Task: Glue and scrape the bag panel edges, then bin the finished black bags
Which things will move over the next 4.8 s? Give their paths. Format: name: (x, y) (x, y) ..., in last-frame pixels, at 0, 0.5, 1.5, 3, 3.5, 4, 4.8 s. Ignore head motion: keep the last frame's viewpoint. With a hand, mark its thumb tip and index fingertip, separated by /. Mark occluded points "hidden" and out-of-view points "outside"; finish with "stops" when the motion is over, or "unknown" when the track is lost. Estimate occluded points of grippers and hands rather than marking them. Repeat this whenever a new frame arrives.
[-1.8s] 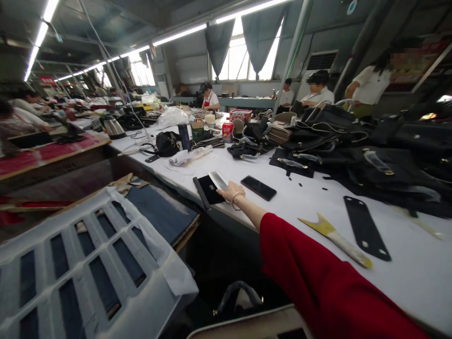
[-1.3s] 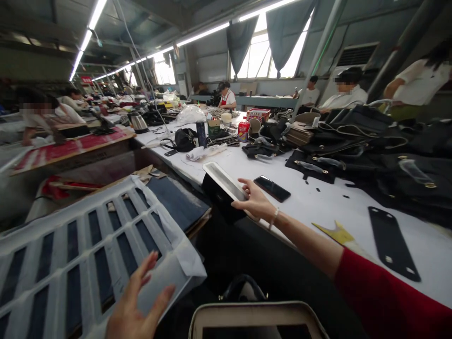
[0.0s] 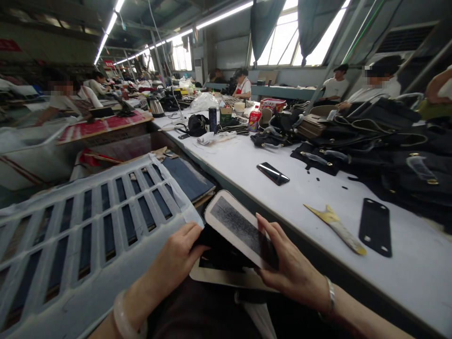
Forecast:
black bag liner with cream, grey-striped base: (237, 235) (235, 255) (218, 266) (242, 261) (242, 260) (242, 259) (245, 263)
black handbag shell with cream rim: (233, 277) (241, 284) (233, 278) (250, 301) (248, 306) (246, 305) (242, 301)
left hand: (205, 245)/(207, 242) (205, 263)/(208, 266) (188, 251)/(201, 251) (190, 253)/(203, 247) (191, 256)/(203, 247) (193, 258)/(201, 247) (190, 260)/(188, 277)
right hand: (269, 266)/(258, 217) (276, 263)/(251, 230) unknown

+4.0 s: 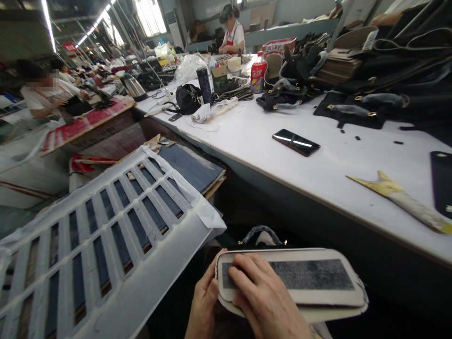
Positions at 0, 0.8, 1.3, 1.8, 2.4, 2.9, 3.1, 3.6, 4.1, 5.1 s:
black bag liner with cream, grey-striped base: (290, 280) (290, 277) (291, 278) (291, 278) (293, 279) (296, 278) (295, 277) (284, 281) (278, 272) (281, 274)
black handbag shell with cream rim: (291, 306) (293, 308) (295, 310) (294, 309) (295, 309) (298, 304) (300, 305) (294, 310) (286, 287) (290, 289)
left hand: (219, 277)/(224, 254) (216, 281)/(218, 301) (219, 272)/(216, 298) unknown
right hand: (245, 291)/(228, 281) (242, 292)/(227, 283) (242, 292)/(227, 282) (242, 293)/(229, 284) (242, 292)/(228, 282) (236, 285)/(226, 269) (242, 283)/(229, 269) (286, 278)/(275, 257) (332, 258)/(309, 262) (337, 253)/(315, 259)

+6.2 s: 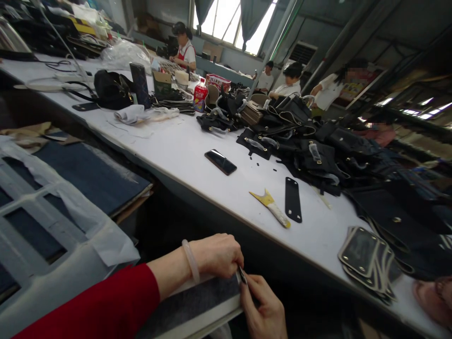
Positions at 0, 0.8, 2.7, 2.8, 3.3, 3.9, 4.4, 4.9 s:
black bag liner with cream, grey-striped base: (194, 307) (196, 303) (192, 305) (191, 303) (195, 291) (194, 295) (184, 306) (176, 311)
black handbag shell with cream rim: (201, 327) (200, 324) (193, 338) (193, 336) (195, 298) (190, 305) (189, 327) (182, 327)
left hand: (233, 265)/(243, 274) (234, 268)/(242, 273) (186, 287)/(193, 267) (195, 281)/(203, 267) (206, 278)/(219, 260) (214, 278)/(222, 260) (232, 276)/(235, 266) (231, 278)/(233, 271)
right hand: (241, 282)/(234, 275) (242, 289)/(237, 277) (237, 241)/(217, 257) (222, 238)/(213, 257) unknown

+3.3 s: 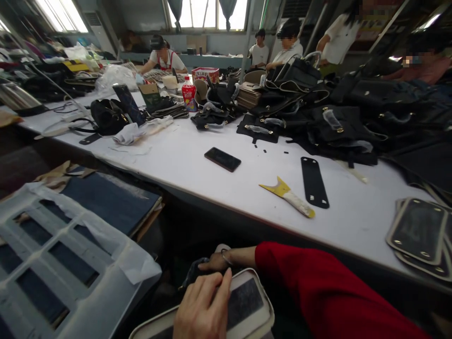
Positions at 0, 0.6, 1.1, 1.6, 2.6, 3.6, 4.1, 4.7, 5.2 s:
black bag liner with cream, grey-striped base: (208, 313) (206, 317) (199, 329) (193, 334) outside (207, 331) (213, 325) (214, 328) outside
black handbag shell with cream rim: (208, 320) (209, 323) outside outside outside outside outside outside outside
left hand: (219, 295)/(230, 273) (228, 293)/(234, 272) (248, 290)/(250, 277) (247, 292)/(249, 282) (256, 281)/(252, 275) (222, 279)/(222, 288) (227, 284)/(225, 282) (225, 286)/(230, 285) (223, 289)/(232, 287)

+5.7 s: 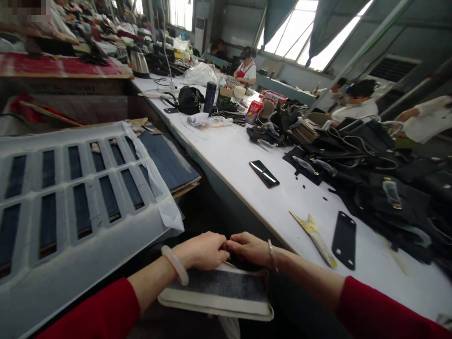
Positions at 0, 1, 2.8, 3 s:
black bag liner with cream, grey-striped base: (215, 289) (195, 290) (212, 286) (215, 284)
black handbag shell with cream rim: (215, 317) (185, 310) (212, 305) (216, 301)
right hand: (224, 243)/(232, 255) (187, 250)/(184, 266) (242, 280)/(219, 275) unknown

